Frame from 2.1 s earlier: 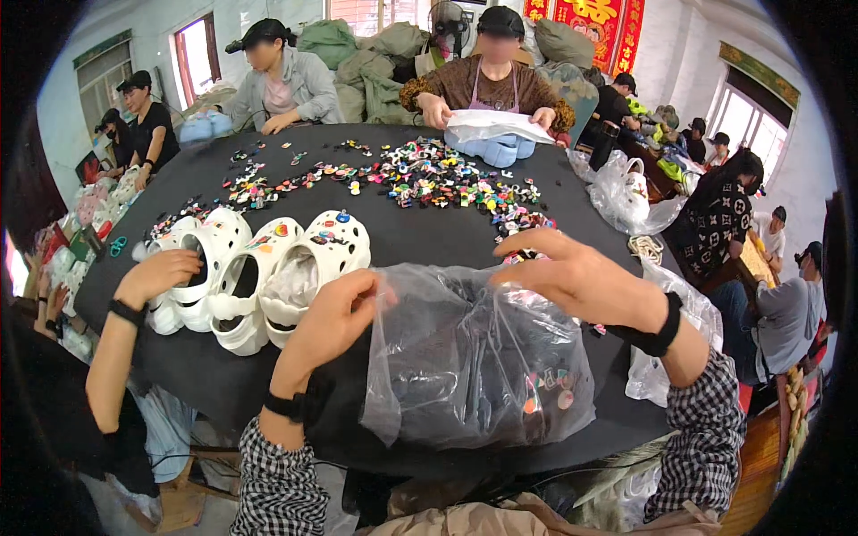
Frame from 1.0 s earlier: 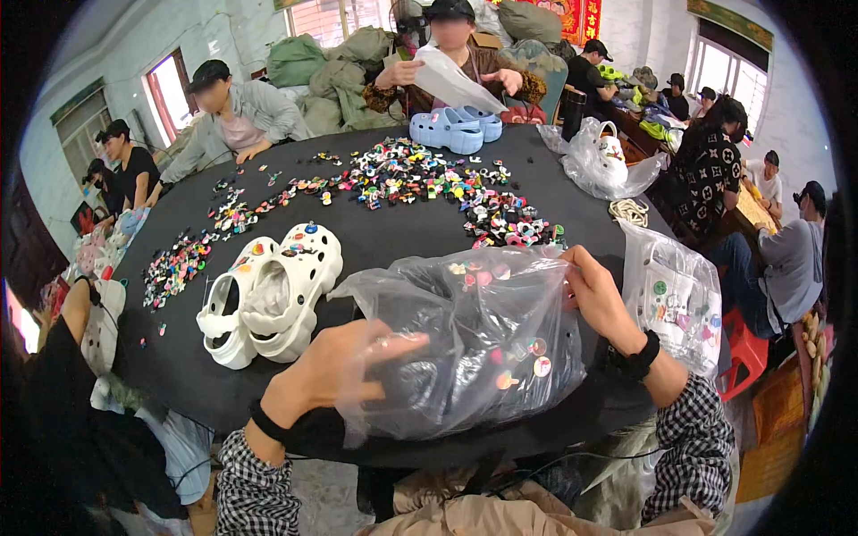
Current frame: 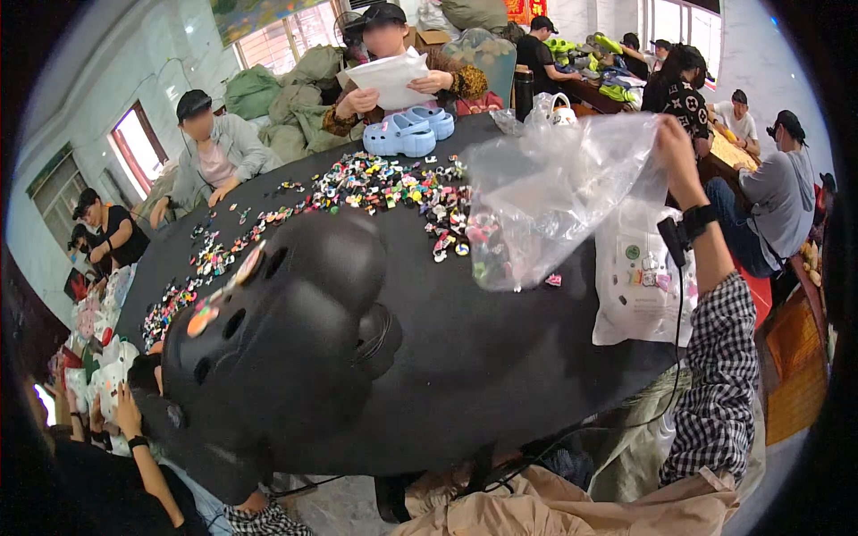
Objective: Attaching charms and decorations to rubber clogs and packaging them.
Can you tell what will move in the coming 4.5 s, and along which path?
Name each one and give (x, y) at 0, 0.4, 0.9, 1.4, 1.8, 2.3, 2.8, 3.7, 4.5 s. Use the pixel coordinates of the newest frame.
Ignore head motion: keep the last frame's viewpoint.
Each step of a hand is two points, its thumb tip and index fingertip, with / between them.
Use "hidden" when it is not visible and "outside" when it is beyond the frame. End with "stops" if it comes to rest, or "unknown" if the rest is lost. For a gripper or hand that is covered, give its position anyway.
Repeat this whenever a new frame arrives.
clear plastic bag: (560, 194) (623, 126) (541, 227) (553, 217) (565, 196) (453, 446) (419, 369) (364, 347) (391, 348)
black rubber clog: (355, 351) (388, 322) (329, 321) (328, 321) (322, 336) (305, 359) stops
black rubber clog: (261, 342) (332, 285) (406, 336) (408, 341) (405, 340) (377, 341) stops
pink and green charm: (359, 276) (328, 230) (405, 296) (403, 305) stops
left hand: (197, 352)/(197, 325) (272, 319)/(242, 291) (366, 388)/(355, 343) (384, 378)/(369, 353) (385, 417)/(379, 383) (469, 503)/(419, 375) (362, 394)/(288, 285) (251, 317)/(229, 260) (274, 366)/(264, 333)
right hand: (654, 123)/(645, 118) (701, 91)/(686, 73) (506, 295)/(478, 288) (518, 243)/(501, 238) (622, 189)/(610, 181) (447, 355)/(427, 355) (513, 288)/(480, 215) (426, 333)/(424, 220) (509, 228)/(470, 158)

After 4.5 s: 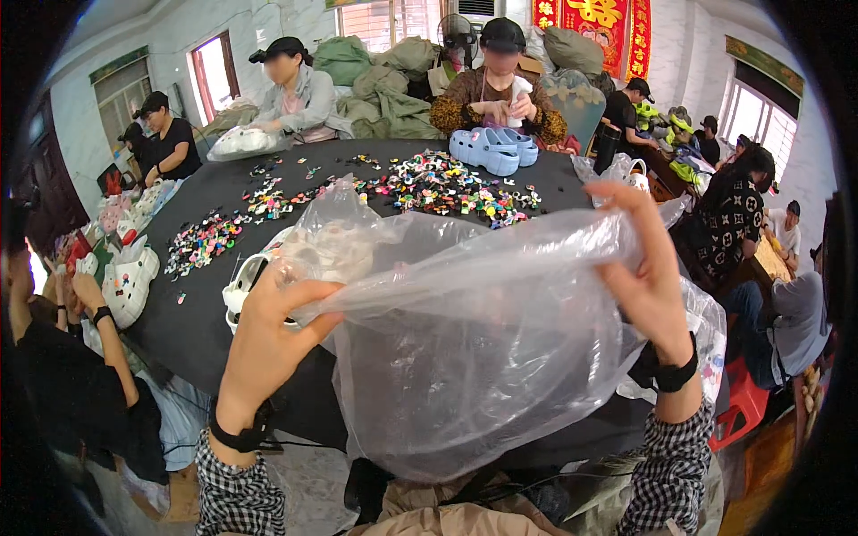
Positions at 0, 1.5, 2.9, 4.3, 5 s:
clear plastic bag: (469, 342) (437, 273) hidden (384, 328) (384, 328)
black rubber clog: (380, 328) (380, 328) (387, 317) (395, 348) (390, 348)
left hand: (329, 325)/(333, 290) (381, 317)/(353, 219) (379, 400)/(376, 376) (404, 325)/(378, 279) (405, 323)/(381, 282)
right hand: (601, 269)/(594, 200) (500, 266)/(480, 209) (401, 343)/(402, 336) (424, 280)/(396, 270) (415, 276)/(404, 268)

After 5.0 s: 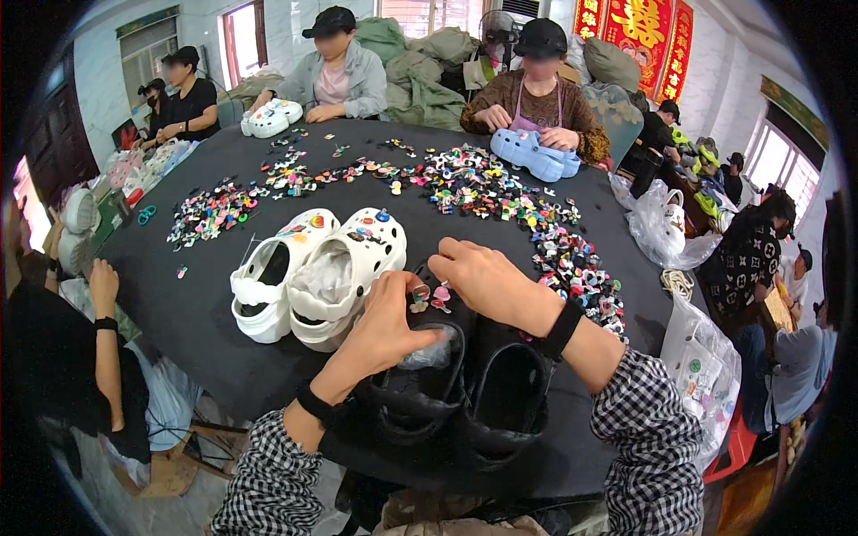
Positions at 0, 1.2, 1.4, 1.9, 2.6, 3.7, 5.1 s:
left hand: (439, 335)/(417, 286) (433, 328)/(407, 281) (431, 327)/(411, 294) (432, 328)/(415, 299) (427, 325)/(398, 263) (426, 320)/(404, 291) (425, 316)/(425, 300)
right hand: (455, 285)/(445, 275) (424, 296)/(421, 292) (430, 290)/(426, 285) (428, 293)/(424, 293) (415, 305)/(407, 303) (443, 305)/(426, 295) (435, 306)/(461, 310)

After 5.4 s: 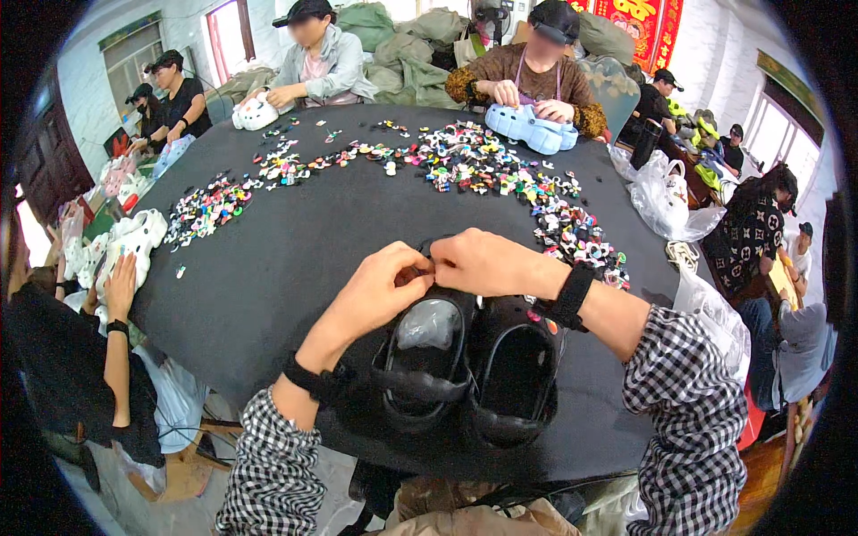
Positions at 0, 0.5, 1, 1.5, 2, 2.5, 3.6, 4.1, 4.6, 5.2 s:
black rubber clog: (424, 342) (420, 339) (418, 343) (428, 332) (427, 327) (426, 307) stops
black rubber clog: (512, 368) (512, 368) (512, 368) (512, 368) (512, 368) (515, 373) (525, 358) (533, 357) (525, 378) (525, 361)
left hand: (426, 282)/(424, 271) (437, 272)/(426, 265) (434, 271)/(422, 267) (425, 269)/(426, 273) (430, 286)/(434, 272) (534, 323)/(504, 295) (561, 318)/(532, 291) (560, 312)/(536, 288) (535, 344)/(540, 313) (494, 350)/(526, 325)
right hand: (436, 280)/(443, 278) (431, 254)/(439, 264) (428, 251)/(433, 269) (480, 311)/(492, 286) (539, 252)/(547, 243) (533, 313)/(518, 278) (557, 300)/(556, 285) (563, 303)/(565, 292) (589, 285)/(591, 272) (549, 316)/(535, 299)

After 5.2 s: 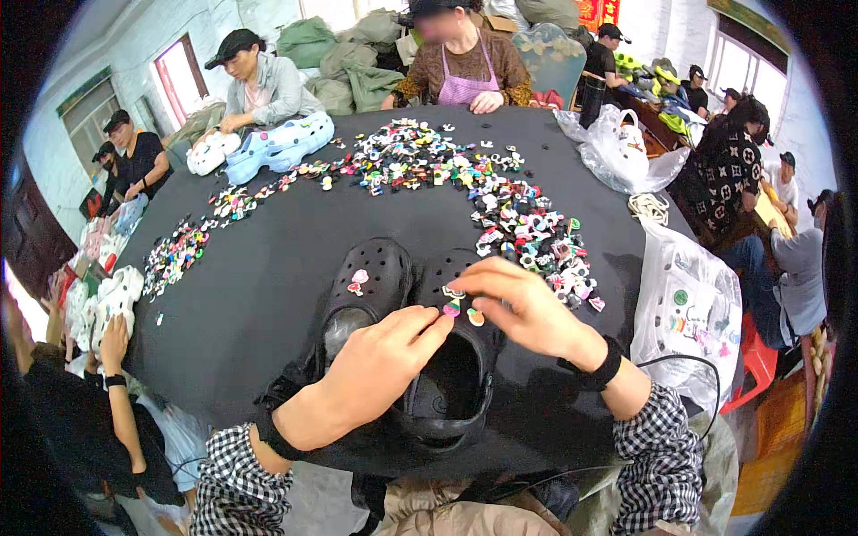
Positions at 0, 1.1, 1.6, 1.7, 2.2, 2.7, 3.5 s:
pink and green charm: (452, 308) hidden (507, 247) (511, 247) hidden hidden hidden
left hand: (420, 346)/(450, 317) (442, 351)/(447, 329) (430, 353)/(443, 331) (431, 357)/(445, 332) (438, 374)/(444, 321) (422, 455)/(402, 400) (421, 452)/(401, 392)
right hand: (480, 302)/(458, 287) (475, 321)/(471, 311) (507, 255)/(512, 246) (514, 252)/(516, 243) (549, 256)/(541, 239) (566, 276)/(558, 267) (550, 266)/(551, 258)

